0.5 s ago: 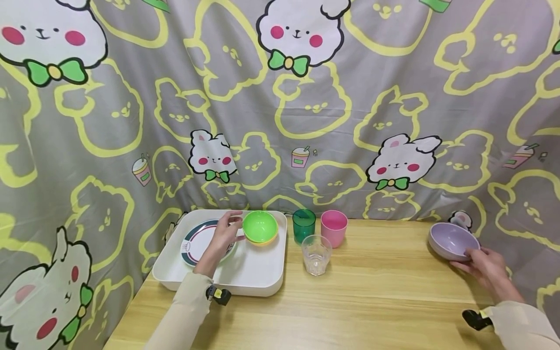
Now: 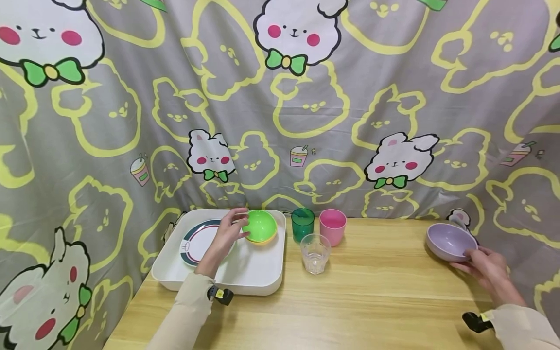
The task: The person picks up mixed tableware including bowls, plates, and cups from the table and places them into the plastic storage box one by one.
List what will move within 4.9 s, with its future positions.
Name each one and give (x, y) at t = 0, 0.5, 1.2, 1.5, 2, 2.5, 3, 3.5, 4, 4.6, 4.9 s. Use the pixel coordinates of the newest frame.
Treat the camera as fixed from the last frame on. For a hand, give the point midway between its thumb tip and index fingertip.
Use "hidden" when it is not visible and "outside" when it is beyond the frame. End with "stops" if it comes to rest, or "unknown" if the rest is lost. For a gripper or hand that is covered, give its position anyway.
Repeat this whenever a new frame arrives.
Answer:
purple bowl: (452, 242) (448, 242) (437, 233) (431, 231) (416, 227) (403, 226) (391, 227) (380, 225) (368, 228) (357, 230) (350, 234)
left hand: (246, 216) (251, 215) (260, 212) (263, 211) (270, 209) (278, 210) (290, 213) (301, 213) (311, 216) (322, 218) (327, 222)
right hand: (477, 254) (474, 251) (459, 237) (451, 235) (437, 231) (424, 228) (411, 227) (398, 225) (387, 228) (378, 230) (370, 232)

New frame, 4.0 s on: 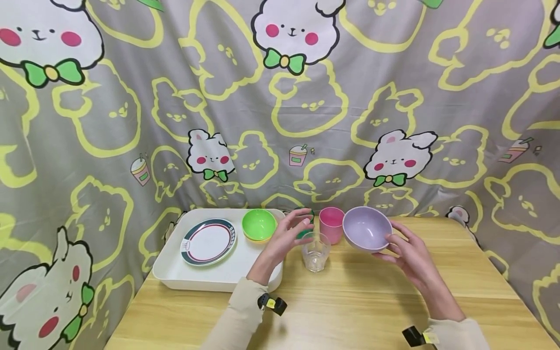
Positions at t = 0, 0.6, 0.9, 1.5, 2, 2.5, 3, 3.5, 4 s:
purple bowl: (367, 229) (356, 232) (349, 235) (336, 236) (329, 235) (319, 232) (303, 224) (283, 217) (266, 214)
left hand: (310, 216) (321, 219) (326, 223) (321, 224) (315, 224) (304, 220) (287, 214) (267, 212) (252, 212)
right hand: (387, 229) (377, 230) (369, 233) (356, 234) (349, 232) (345, 226) (339, 236) (327, 248) (322, 250)

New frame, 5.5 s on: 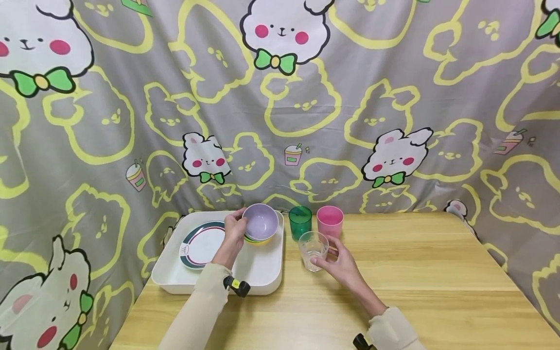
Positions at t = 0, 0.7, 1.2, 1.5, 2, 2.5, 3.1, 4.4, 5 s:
clear cup: (314, 252) (314, 252) (314, 252) (312, 252) (315, 251) (318, 248) (319, 243) (319, 229) (311, 219)
left hand: (246, 215) (246, 216) (245, 217) (244, 217) (248, 210) (257, 208) (273, 209) (309, 222) (308, 220)
right hand: (320, 249) (319, 250) (319, 249) (320, 250) (322, 246) (325, 241) (328, 235) (330, 224) (322, 221)

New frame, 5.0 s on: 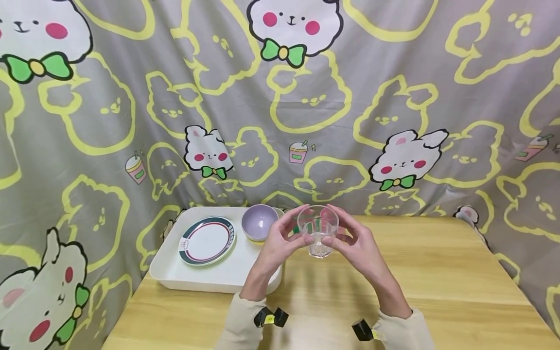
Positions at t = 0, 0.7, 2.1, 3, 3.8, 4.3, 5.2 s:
clear cup: (318, 231) (310, 230) (257, 242) (258, 256) (261, 258) (261, 260) (254, 262)
left hand: (312, 223) (304, 226) (252, 238) (251, 252) (253, 258) (254, 260) (255, 237)
right hand: (326, 224) (321, 226) (344, 216) (339, 222) stops

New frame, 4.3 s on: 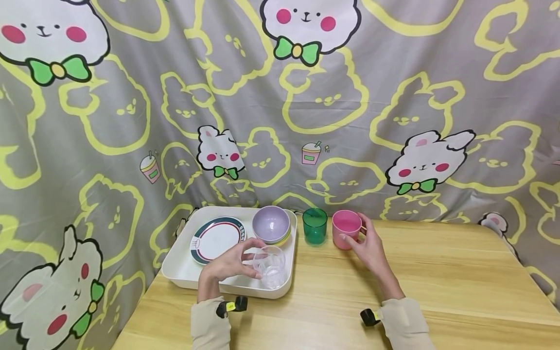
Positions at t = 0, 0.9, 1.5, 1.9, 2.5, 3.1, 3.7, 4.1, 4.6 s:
clear cup: (270, 266) (257, 276) stops
pink cup: (346, 229) (345, 230) (347, 226) (347, 222) (346, 222) (337, 228) (323, 236) (314, 242) (313, 244)
left hand: (264, 263) (265, 240) (280, 225) (287, 222) (294, 220) (302, 221) (315, 229) (320, 232) (321, 235)
right hand: (352, 225) (352, 225) (357, 221) (358, 216) (362, 216) (356, 222) (343, 229) (335, 236) (330, 239)

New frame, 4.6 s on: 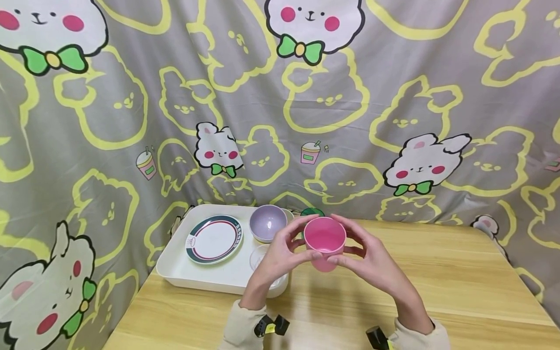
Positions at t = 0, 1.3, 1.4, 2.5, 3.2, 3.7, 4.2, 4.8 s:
pink cup: (325, 242) (280, 235) (275, 237) (265, 245) (265, 251) stops
green translucent cup: (312, 213) (312, 213) (312, 213) (312, 213) (312, 213) (312, 213) (314, 227) (309, 230)
left hand: (322, 235) (275, 230) (270, 232) (261, 239) (261, 246) stops
right hand: (331, 239) (326, 232) (326, 231) (324, 230) (321, 224) (319, 222) stops

